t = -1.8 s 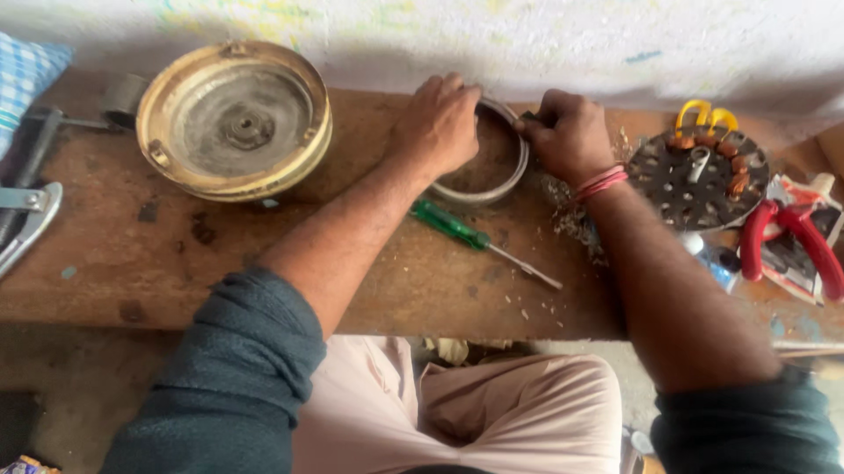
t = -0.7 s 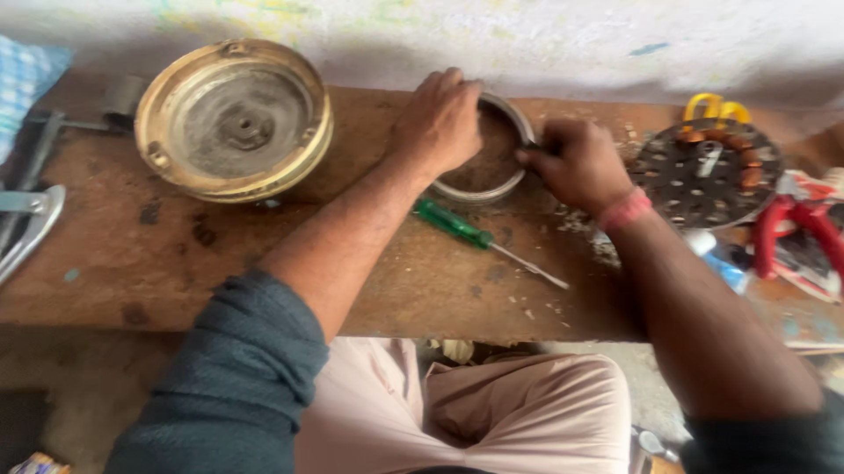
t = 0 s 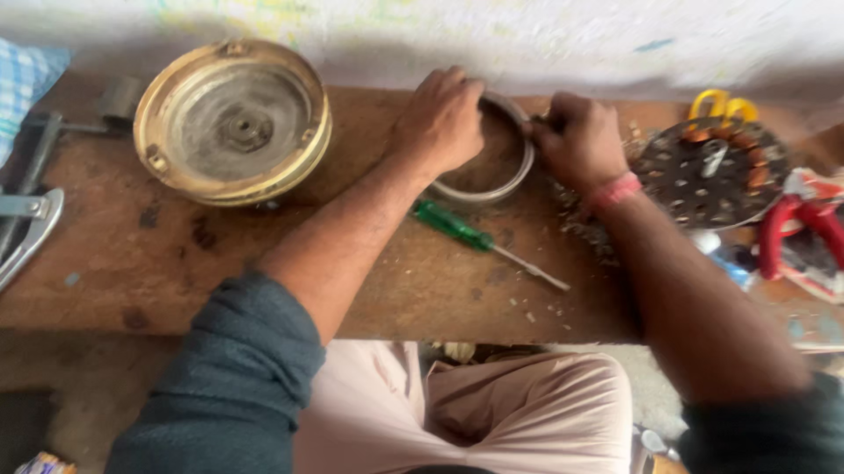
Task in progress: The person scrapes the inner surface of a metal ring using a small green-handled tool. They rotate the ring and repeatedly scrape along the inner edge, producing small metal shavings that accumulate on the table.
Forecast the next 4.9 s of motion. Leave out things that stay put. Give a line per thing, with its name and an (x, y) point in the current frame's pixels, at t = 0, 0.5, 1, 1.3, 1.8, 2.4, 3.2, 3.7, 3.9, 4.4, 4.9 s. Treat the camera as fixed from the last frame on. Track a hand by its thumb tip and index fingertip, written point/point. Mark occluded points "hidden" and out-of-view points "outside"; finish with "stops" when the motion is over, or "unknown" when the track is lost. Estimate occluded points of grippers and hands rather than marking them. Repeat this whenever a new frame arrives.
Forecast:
small green-backed sandpaper piece: (545, 122) (558, 128) (547, 147) (542, 114) (546, 110) (552, 118) (544, 124) (555, 118) (548, 140) (571, 112) (575, 125)
left hand: (469, 127)/(479, 91) (480, 96)/(467, 82) (473, 127)/(474, 76) (454, 130)/(474, 83) (458, 126)/(477, 85) (453, 126)/(477, 84) (457, 126)/(478, 87) (458, 131)/(482, 87) (461, 124)/(482, 83) (486, 118)/(467, 108) (423, 124)/(422, 114)
right hand: (529, 124)/(549, 130) (553, 128)/(564, 129) (533, 154)/(552, 158) (526, 114)/(546, 117) (525, 113)/(548, 117) (529, 124)/(551, 123) (526, 126)/(547, 128) (532, 124)/(554, 128) (531, 146)/(550, 148) (554, 105)/(571, 115) (558, 125)/(577, 128)

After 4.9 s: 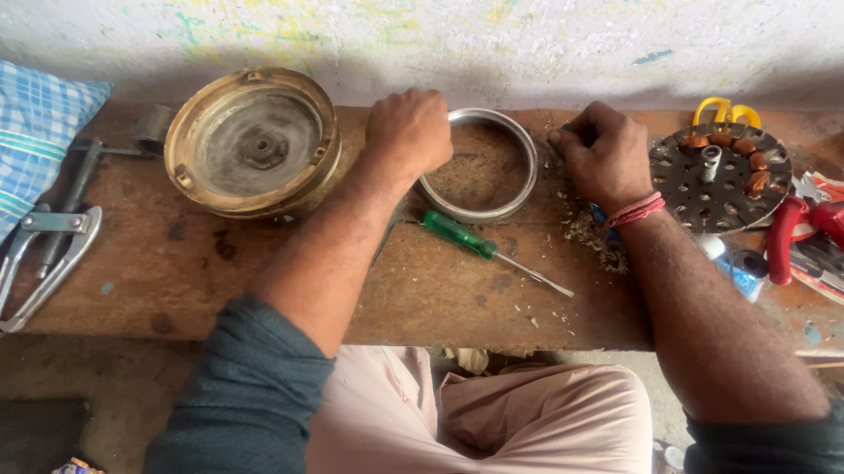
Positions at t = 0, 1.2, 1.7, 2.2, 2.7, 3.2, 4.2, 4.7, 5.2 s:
small green-backed sandpaper piece: (572, 133) (543, 159) (544, 170) (542, 171) (542, 170) (542, 172) (560, 140) (535, 165) (546, 160)
left hand: (428, 137)/(427, 128) (467, 138)/(484, 95) (470, 138)/(485, 97) (469, 140)/(484, 98) (466, 140)/(482, 98) (467, 139)/(483, 96) (422, 144)/(419, 137) (481, 138)/(475, 101) (466, 139)/(475, 99)
right hand: (556, 134)/(574, 136) (530, 163)/(552, 165) (533, 171)/(554, 170) (533, 174)/(555, 175) (530, 172)/(553, 172) (532, 177)/(554, 175) (555, 134)/(568, 137) (526, 156)/(549, 158) (531, 158)/(556, 167)

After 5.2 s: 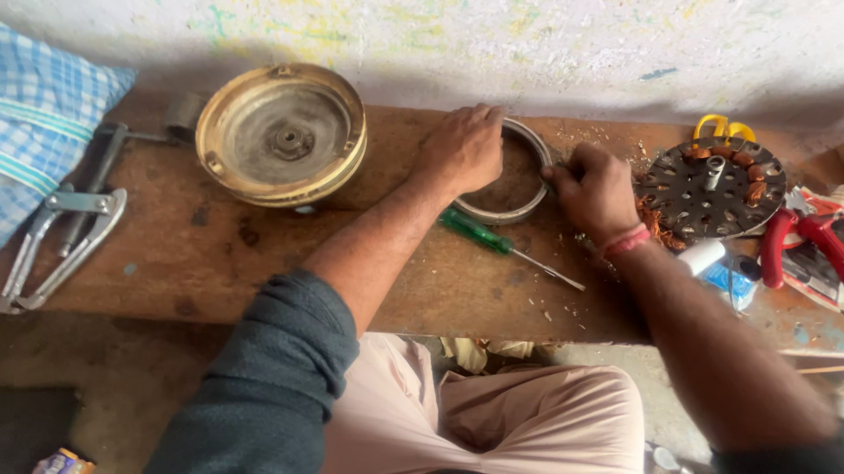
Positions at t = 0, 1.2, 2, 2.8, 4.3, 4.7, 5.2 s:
small green-backed sandpaper piece: (559, 170) (549, 129) (567, 170) (587, 144) (555, 187) (555, 146) (547, 135)
left hand: (485, 144)/(496, 107) (486, 148)/(497, 120) (492, 147)/(495, 107) (498, 132)/(492, 116) (484, 137)/(494, 120) (486, 140)/(494, 132) (484, 141)/(496, 133)
right hand: (545, 166)/(567, 177) (536, 124)/(554, 131) (552, 166)/(576, 176) (578, 124)/(595, 137) (536, 178)/(554, 183) (537, 146)/(558, 151) (530, 131)/(551, 139)

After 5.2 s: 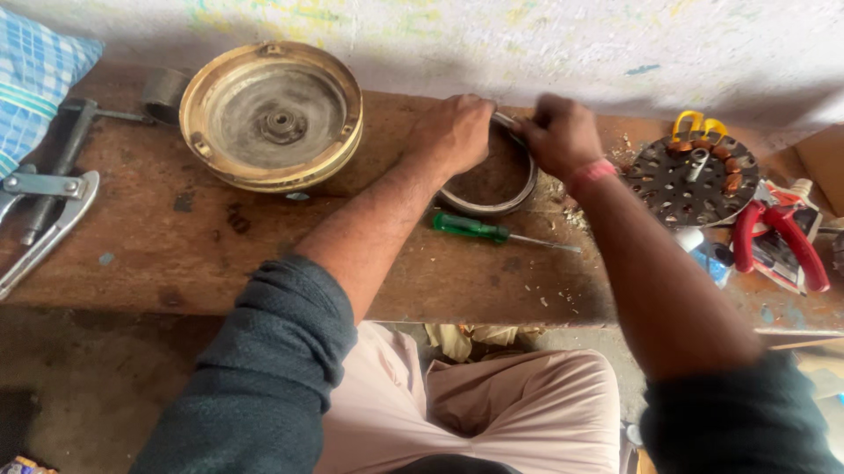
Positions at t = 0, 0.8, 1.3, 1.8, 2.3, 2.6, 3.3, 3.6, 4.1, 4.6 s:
small green-backed sandpaper piece: (533, 125) (560, 159) (556, 143) (546, 149) (567, 123) (551, 171) (547, 176) (549, 183) (548, 195) (542, 197)
left hand: (471, 130)/(482, 122) (484, 126)/(491, 97) (457, 130)/(450, 132) (465, 135)/(463, 117) (470, 114)/(468, 110) (464, 124)/(473, 113) (465, 117)/(471, 106) (467, 119)/(475, 106) (461, 121)/(470, 111) (461, 120)/(470, 111)
right hand: (516, 121)/(537, 129) (555, 138)/(562, 144) (545, 146)/(555, 137) (539, 148)/(545, 152) (535, 119)/(543, 120) (533, 146)/(544, 149) (534, 142)/(541, 149) (537, 149)/(542, 152) (541, 134)/(548, 153) (534, 138)/(539, 152)

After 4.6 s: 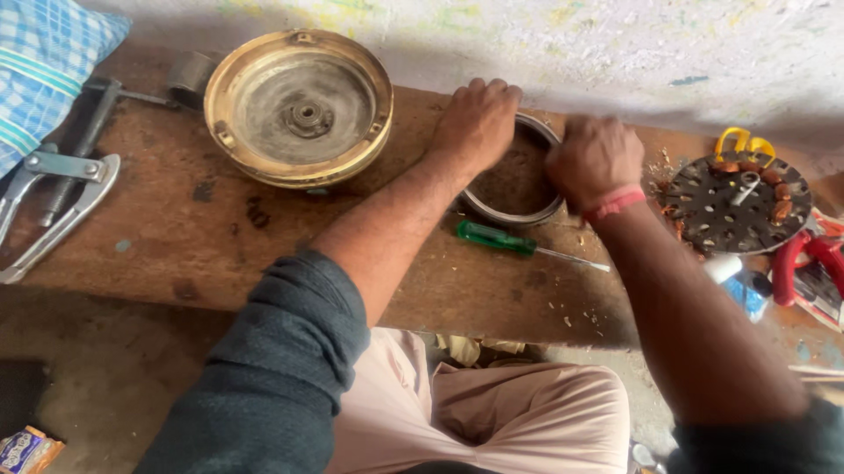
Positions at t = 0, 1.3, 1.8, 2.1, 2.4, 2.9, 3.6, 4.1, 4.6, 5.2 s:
small green-backed sandpaper piece: (572, 204) hidden hidden hidden (577, 214) (578, 213) hidden hidden hidden (555, 104)
right hand: (571, 143)/(574, 157) (557, 140)/(571, 142) (556, 140)/(568, 142) (527, 108)/(537, 117) (573, 154)/(580, 167) (578, 153)/(584, 164) (521, 122)/(540, 119) (523, 122)/(537, 120) (520, 125)/(540, 118) (550, 103)/(555, 102)

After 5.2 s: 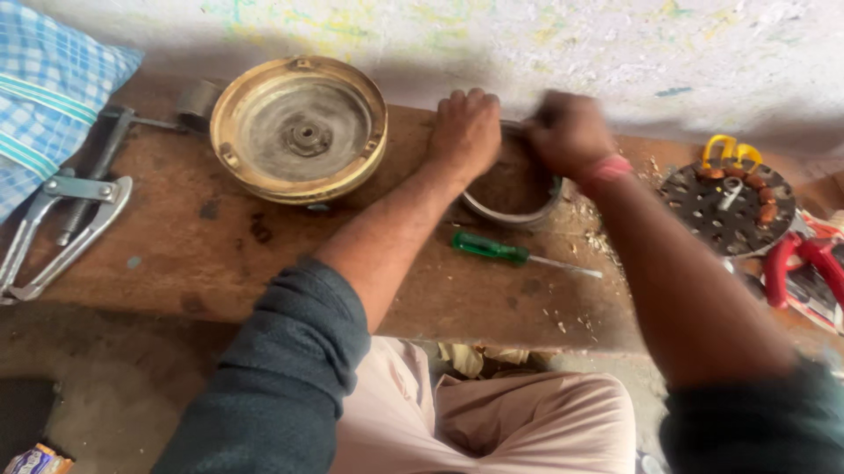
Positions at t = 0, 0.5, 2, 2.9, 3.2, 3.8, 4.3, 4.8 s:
silver metal ring: (510, 174) (523, 172) (506, 181) (510, 195) stops
small green-backed sandpaper piece: (539, 121) (620, 175) (612, 167) (577, 216) (580, 191) (578, 214) (551, 181) (526, 149)
left hand: (488, 121)/(492, 115) (525, 128)/(514, 102) (487, 141)/(465, 134) (489, 155)/(496, 120) (490, 149)/(495, 128) (494, 152)/(499, 139) (497, 143)/(502, 137) (501, 140)/(504, 134)
right hand: (534, 120)/(539, 119) (632, 129)/(635, 147) (609, 148)/(605, 154) (563, 175)/(581, 181) (575, 157)/(579, 167) (567, 170)/(572, 174) (531, 147)/(548, 150) (534, 131)/(550, 126)

